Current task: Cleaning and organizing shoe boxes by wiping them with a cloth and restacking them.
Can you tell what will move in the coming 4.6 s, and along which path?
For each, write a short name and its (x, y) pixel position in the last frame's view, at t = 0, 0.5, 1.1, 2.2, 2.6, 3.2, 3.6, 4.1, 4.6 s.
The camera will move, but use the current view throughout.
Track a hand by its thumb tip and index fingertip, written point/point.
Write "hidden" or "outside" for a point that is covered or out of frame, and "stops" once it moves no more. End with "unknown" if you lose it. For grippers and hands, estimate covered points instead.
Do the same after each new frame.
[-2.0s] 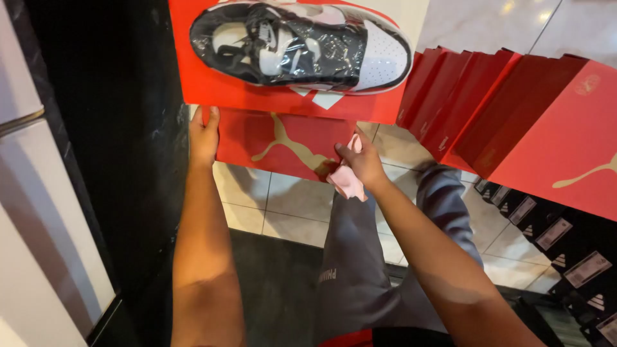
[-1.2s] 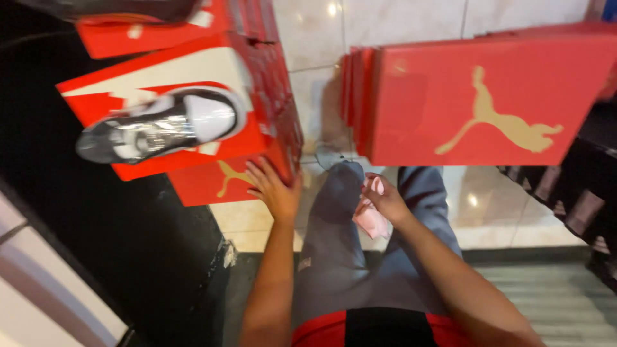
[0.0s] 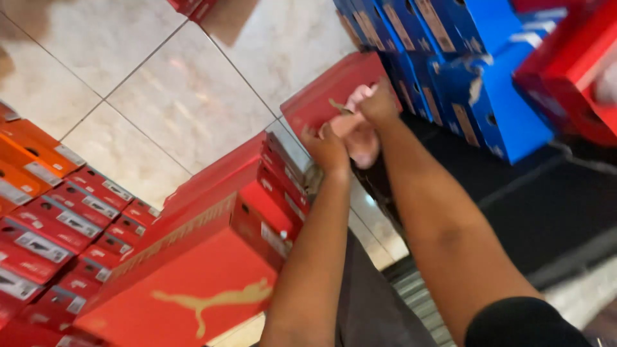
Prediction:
pink cloth: (357, 130) (373, 116) (381, 122) outside outside outside (162, 298) (192, 307) (227, 285)
red Puma shoe box: (333, 101) (343, 118) (344, 119) (199, 339) (210, 330) (209, 330) (201, 346) (204, 328) (205, 321)
left hand: (326, 123)/(305, 125) (319, 126)/(304, 131) (297, 119)/(294, 123) outside outside outside/(90, 346) outside outside/(87, 340) outside/(89, 337)
right hand: (358, 100)/(380, 80) (385, 102)/(386, 92) (391, 109)/(393, 113) outside/(284, 309) outside outside (111, 304)/(144, 280) (153, 306)/(136, 292) (202, 295)/(194, 285)

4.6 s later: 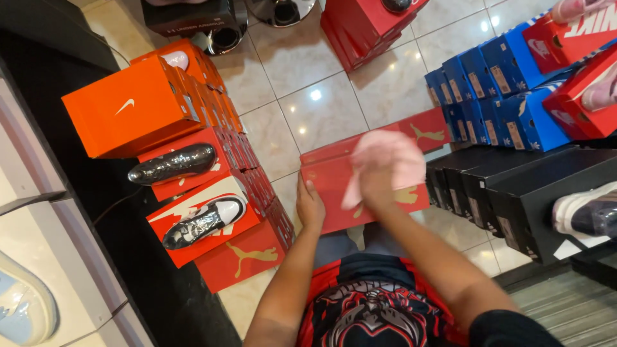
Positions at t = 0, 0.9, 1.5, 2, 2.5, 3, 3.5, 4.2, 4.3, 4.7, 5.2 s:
pink cloth: (388, 162) (398, 214) (364, 229) (313, 210) (310, 218) (302, 251) (374, 270) (354, 282) (396, 263) (343, 275) (388, 258)
red Puma shoe box: (364, 188) (363, 186) (380, 177) (376, 194) (380, 194) (398, 243) (398, 243) (382, 251) (382, 249) (377, 247) (371, 251)
left hand: (309, 182)/(301, 172) (306, 181)/(299, 171) (373, 238)/(365, 206) (312, 196)/(319, 193) (317, 213)/(317, 208) (297, 245)/(305, 243) (356, 244)/(350, 222) (326, 268)/(315, 248) (323, 266)/(315, 248) (326, 262)/(317, 245) (314, 256)/(310, 239)
right hand: (364, 172)/(364, 160) (410, 210)/(407, 210) (367, 196)/(347, 205) (398, 203)/(407, 154) (400, 197)/(412, 149) (465, 194)/(461, 199) (379, 278)/(355, 225) (380, 293)/(354, 280) (397, 271)/(375, 258) (362, 287)/(338, 272) (402, 256)/(381, 255)

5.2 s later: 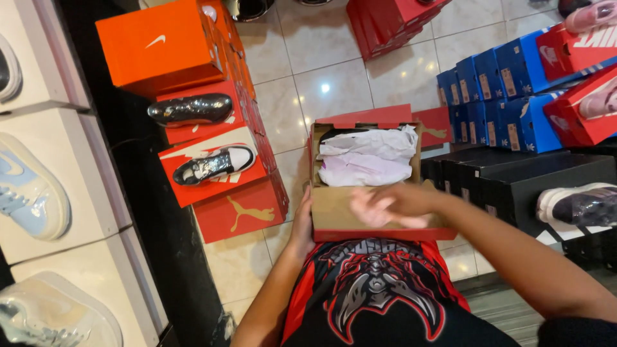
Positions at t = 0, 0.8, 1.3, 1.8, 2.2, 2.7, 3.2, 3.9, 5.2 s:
pink cloth: (378, 208) (427, 189) (373, 238) (291, 231) (292, 228) (432, 175) (446, 138) (452, 129) (459, 156)
red Puma shoe box: (368, 178) (367, 160) (299, 230) (240, 224) (236, 218) (256, 204) stops
red Puma shoe box: (432, 127) (432, 127) (432, 127) (432, 127) (432, 127) (432, 127) (432, 127) (430, 121) (413, 125)
left hand: (311, 191)/(308, 181) (313, 161)/(305, 160) (249, 250)/(246, 246) (204, 237)/(203, 236) (199, 228)/(192, 226) (361, 172)/(355, 164) (449, 109)/(434, 108) (411, 127)/(394, 130) (369, 116)/(353, 108)
right hand: (391, 208)/(372, 205) (405, 168)/(403, 160) (348, 222)/(340, 208) (276, 216)/(275, 202) (281, 210)/(284, 200) (421, 151)/(415, 158) (450, 119)/(451, 121) (446, 119)/(450, 117) (452, 131)/(450, 132)

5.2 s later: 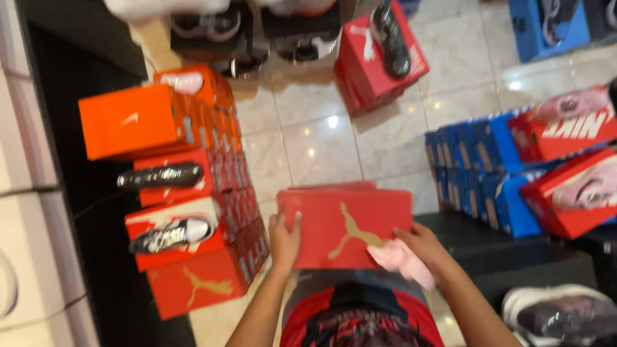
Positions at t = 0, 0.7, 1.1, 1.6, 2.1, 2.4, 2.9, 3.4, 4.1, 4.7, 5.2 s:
pink cloth: (401, 261) (314, 242) (346, 205) (315, 207) (349, 222) (334, 212) (375, 241) (287, 262) (270, 238) (290, 238) (278, 252)
red Puma shoe box: (347, 229) (332, 236) (333, 238) (330, 236) (327, 236) (326, 241) (323, 227) (324, 225) (330, 241) (341, 220) (332, 231)
left hand: (302, 216)/(289, 204) (285, 224)/(275, 211) (288, 223)/(279, 212) (282, 225)/(274, 216) (275, 226)/(271, 219) (273, 228)/(270, 222) (274, 222)/(269, 214) (276, 217)/(270, 206) (265, 247)/(267, 234) (294, 246)/(293, 233) (276, 257)/(268, 237)
right hand: (393, 234)/(396, 231) (307, 258)/(303, 238) (311, 196)/(322, 192) (302, 202)/(311, 199) (349, 239)/(335, 225) (324, 209)/(319, 195) (376, 238)/(392, 224) (295, 258)/(287, 248) (337, 258)/(359, 229) (349, 244)/(365, 212) (385, 233)/(398, 210)

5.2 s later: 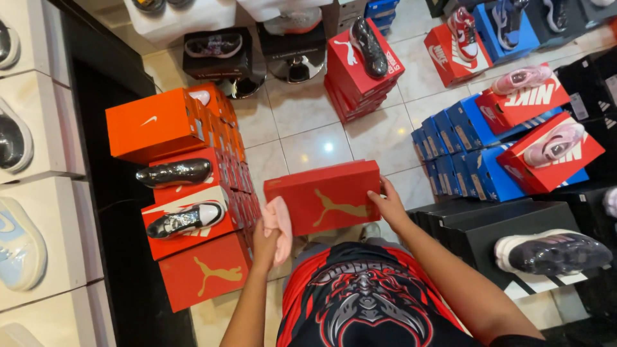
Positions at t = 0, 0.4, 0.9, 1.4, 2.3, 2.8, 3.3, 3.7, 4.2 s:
pink cloth: (279, 227) (253, 251) (348, 233) (332, 252) (423, 238) (387, 224) (324, 272) (269, 306) (277, 296)
red Puma shoe box: (324, 200) (336, 214) (336, 226) (340, 226) (329, 203) (323, 199) (246, 263) (198, 298) (200, 293)
left hand: (277, 230)/(269, 215) (253, 263)/(242, 252) (310, 273)/(293, 264) (292, 277)/(296, 266) (282, 218)/(273, 217) (283, 214)/(278, 217) (200, 289)/(197, 292) (168, 319)/(167, 320) (164, 312)/(156, 316)
right hand: (368, 192)/(377, 174) (397, 216)/(389, 218) (351, 249)/(346, 238) (332, 254)/(325, 253) (395, 215)/(392, 204) (357, 196)/(360, 199) (286, 260)/(289, 245) (230, 299)/(240, 282) (253, 281)/(259, 271)

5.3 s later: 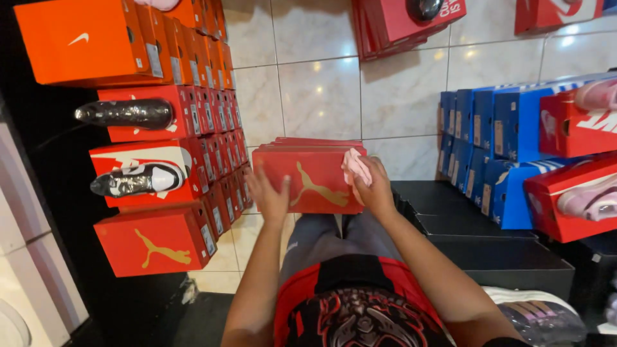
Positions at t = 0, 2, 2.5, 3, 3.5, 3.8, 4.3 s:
pink cloth: (356, 168) hidden hidden hidden (410, 156) (339, 156) (344, 133)
red Puma shoe box: (310, 179) hidden hidden (312, 187) (332, 158) (322, 163) (326, 169)
stack of red Puma boxes with black display shoe: (407, 25) (391, 62) (393, 94) (407, 103) (398, 84) stops
right hand: (353, 175)/(355, 156) (403, 108)/(397, 105) (409, 130)/(403, 127) (407, 137)/(401, 133) (425, 151)/(428, 145) (319, 172)/(320, 154) (328, 143)/(331, 126)

